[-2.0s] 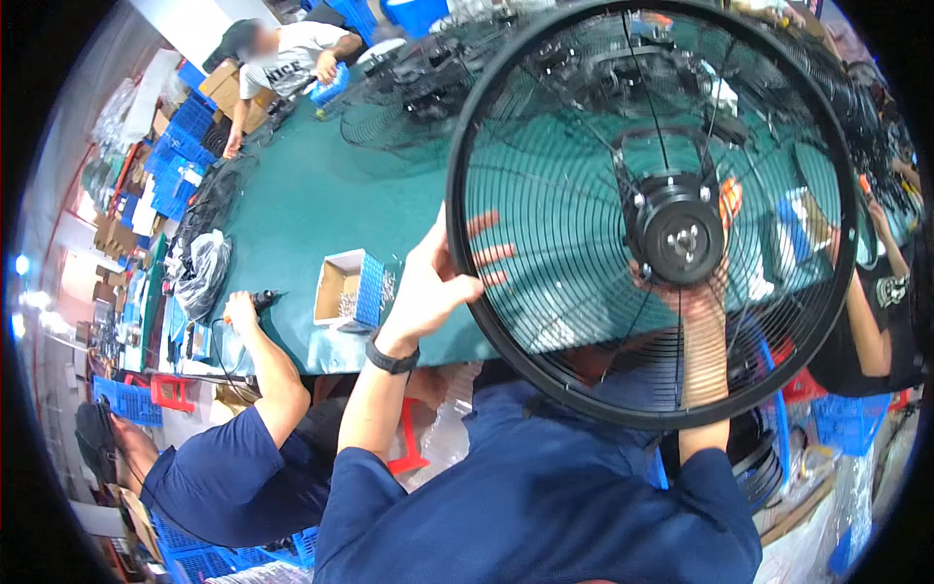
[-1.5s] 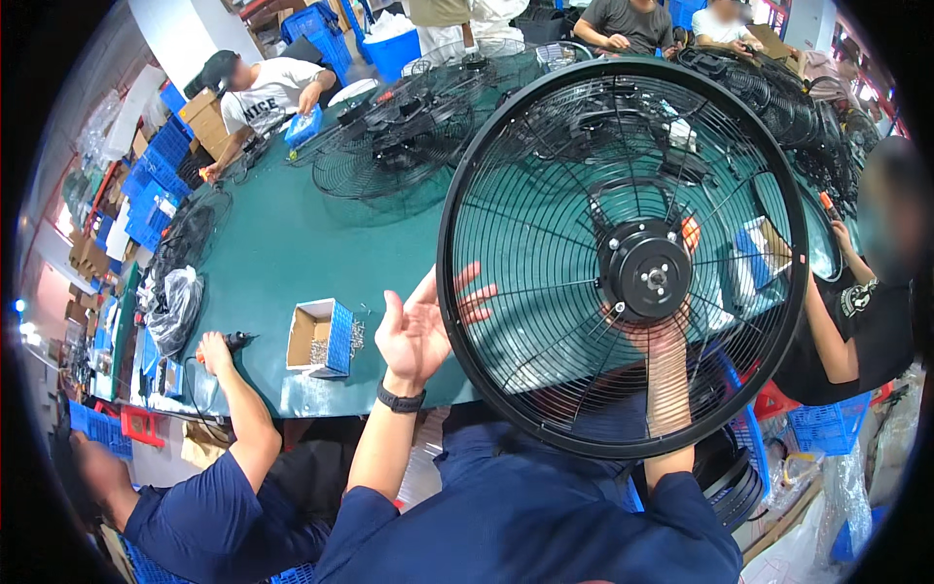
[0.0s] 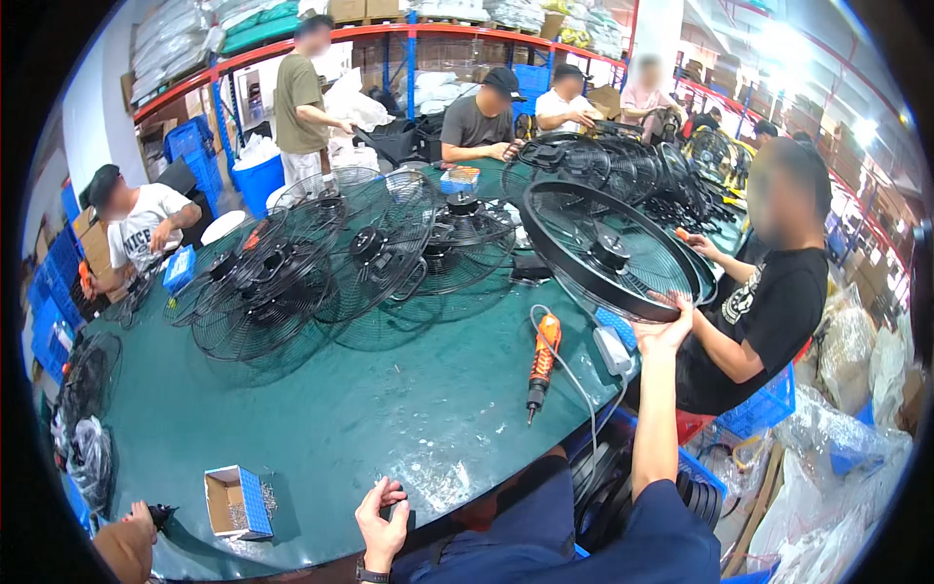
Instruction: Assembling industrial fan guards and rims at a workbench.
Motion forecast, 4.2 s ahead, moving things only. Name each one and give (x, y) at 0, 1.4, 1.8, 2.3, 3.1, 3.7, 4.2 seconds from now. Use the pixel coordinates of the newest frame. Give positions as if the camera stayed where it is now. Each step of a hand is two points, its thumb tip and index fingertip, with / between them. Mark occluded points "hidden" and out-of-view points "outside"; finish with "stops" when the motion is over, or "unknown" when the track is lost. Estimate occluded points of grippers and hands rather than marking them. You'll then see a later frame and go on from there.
black fan guard with motor and fitted rim: (610, 251) (594, 234) (594, 234) (594, 234) hidden hidden hidden
left hand: (402, 505)/(388, 479) (399, 507)/(392, 487) (409, 506)/(404, 483) (478, 506)/(488, 478) (466, 483)/(483, 437) (462, 488)/(467, 447) (465, 488)/(466, 447)
right hand: (683, 298)/(671, 288) (636, 277)/(627, 275) (624, 366)/(615, 364) (619, 454)/(614, 448) (610, 527)/(612, 524) (670, 551)/(670, 551) (650, 533)/(662, 535)

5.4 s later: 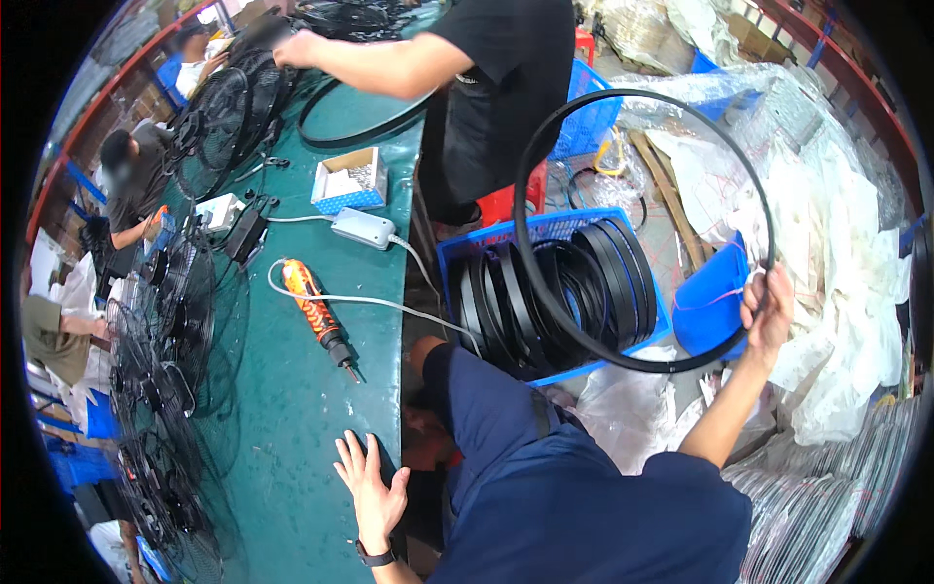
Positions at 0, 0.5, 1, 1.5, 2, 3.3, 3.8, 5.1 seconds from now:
black circular fan rim: (644, 231) (458, 233) (238, 399) (135, 501) (140, 554) (155, 510) (189, 532) (182, 502)
left hand: (404, 472)/(367, 437) (329, 468)/(289, 423) (225, 530)/(205, 517) outside unknown
right hand: (773, 274)/(765, 263) (674, 194)/(642, 189) (455, 186)/(402, 209) (361, 332)/(339, 325) (236, 320)/(225, 305) (219, 381)/(198, 373) (194, 367)/(173, 323) (221, 308)/(199, 302)

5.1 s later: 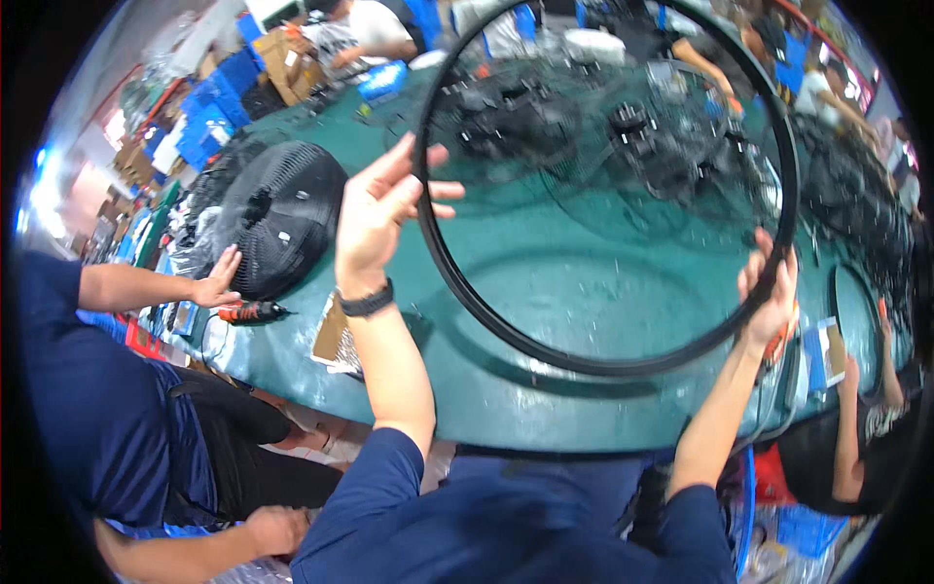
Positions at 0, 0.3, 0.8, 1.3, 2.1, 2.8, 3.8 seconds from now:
black circular fan rim: (607, 178) (604, 191) (605, 211) (603, 183) (616, 143) (615, 154) (621, 193)
left hand: (418, 180)/(417, 133) (414, 168)/(420, 132) (403, 177)/(411, 151) (415, 173)/(413, 139) (403, 157)/(420, 133) (416, 162)/(424, 140) (393, 152)/(406, 141)
right hand: (788, 270)/(783, 236) (788, 255)/(776, 216) (784, 256)/(766, 214) (781, 259)/(770, 225) (781, 261)/(781, 219) (780, 261)/(788, 227) (796, 262)/(783, 216)

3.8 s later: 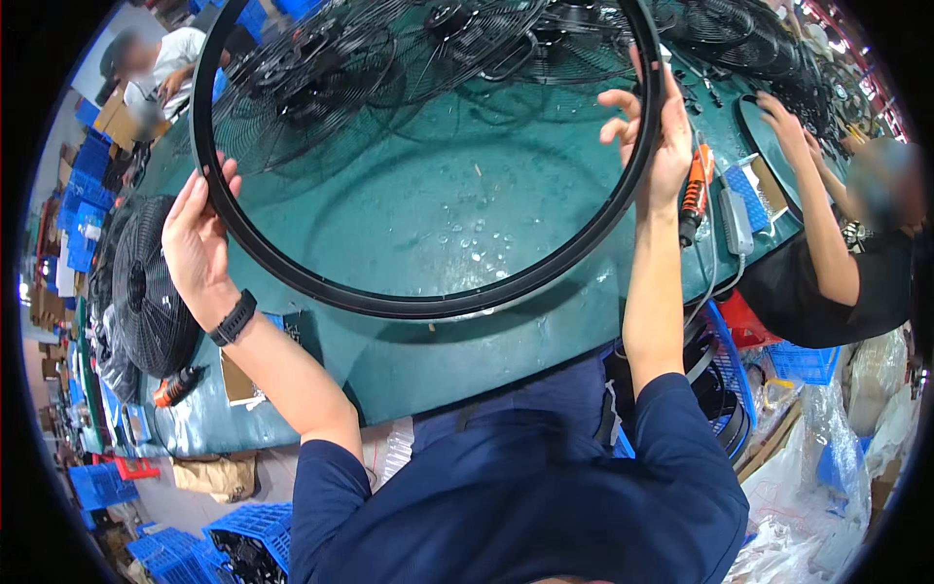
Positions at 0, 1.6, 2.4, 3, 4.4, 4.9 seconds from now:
black circular fan rim: (426, 102) (379, 60) (482, 39) outside (554, 15) (540, 23)
black wire fan guard with motor: hidden (220, 58) (221, 85) outside outside outside
left hand: (200, 182)/(211, 162) (191, 192)/(213, 163) (184, 152)/(212, 147) (236, 44)/(255, 38) (481, 2)/(492, 21) (457, 15)/(478, 17)
right hand: (686, 102)/(654, 58) (724, 140)/(706, 77) (687, 135)/(715, 86) (709, 146)/(738, 112) (696, 140)/(699, 100) (694, 143)/(708, 105)

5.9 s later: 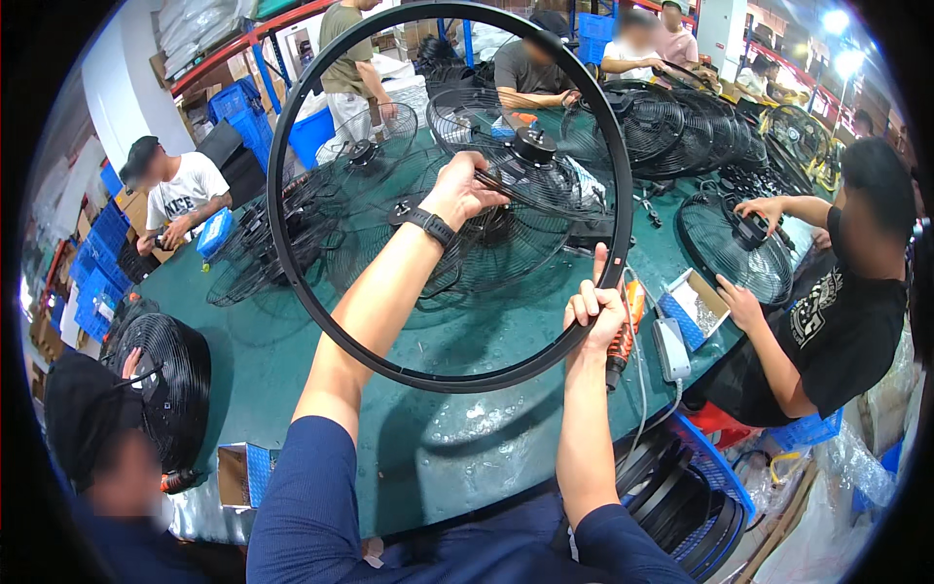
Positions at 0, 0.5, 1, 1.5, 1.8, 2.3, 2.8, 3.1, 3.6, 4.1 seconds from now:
black circular fan rim: (450, 196) (452, 192) (433, 233) (381, 295) (370, 312) (373, 326) (376, 339) (372, 345) (380, 339) (372, 324)
black wire fan guard with motor: (533, 149) (521, 155) (505, 158) stops
left hand: (484, 165)/(488, 172) (474, 174)/(469, 181) (276, 264)/(320, 244) (255, 402)/(236, 359) (258, 408)/(240, 378) (249, 409)/(235, 380) (242, 407)/(238, 373) stops
right hand: (593, 296)/(606, 253) (596, 293)/(610, 252) (594, 292)/(611, 238) (561, 294)/(565, 234) (538, 298)/(536, 243) (544, 291)/(528, 247) (571, 272)/(535, 244) (572, 266)/(527, 243) (576, 265)/(541, 242) (569, 274)/(539, 245)

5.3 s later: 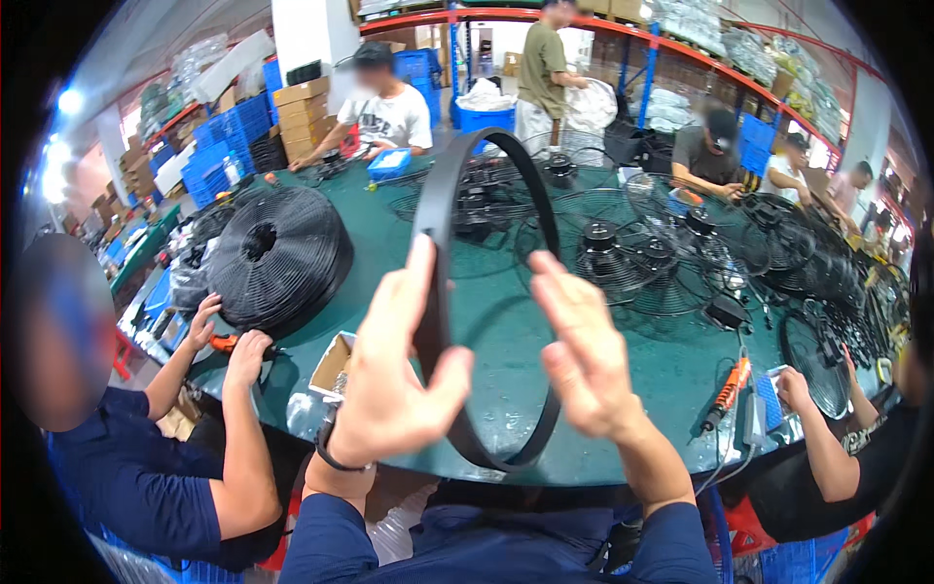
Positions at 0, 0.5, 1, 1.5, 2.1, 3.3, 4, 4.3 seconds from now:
black circular fan rim: (489, 299) (477, 295) (550, 341) (536, 429) (543, 410) stops
black wire fan guard with motor: (452, 174) (452, 174) (452, 174) (452, 174) (452, 174) (452, 174) (440, 201) (424, 182)
left hand: (454, 358)/(425, 249) (328, 367)/(300, 294) (353, 331)/(374, 302) (405, 431)/(401, 388) (464, 251)/(450, 215) (583, 244)/(571, 237) (436, 211)/(424, 205) (418, 157)/(401, 166)
right hand: (544, 349)/(541, 279) (631, 340)/(637, 310) (733, 326)/(720, 298) (669, 422)/(665, 411) (692, 411)/(688, 401) (672, 416)/(674, 408) stops

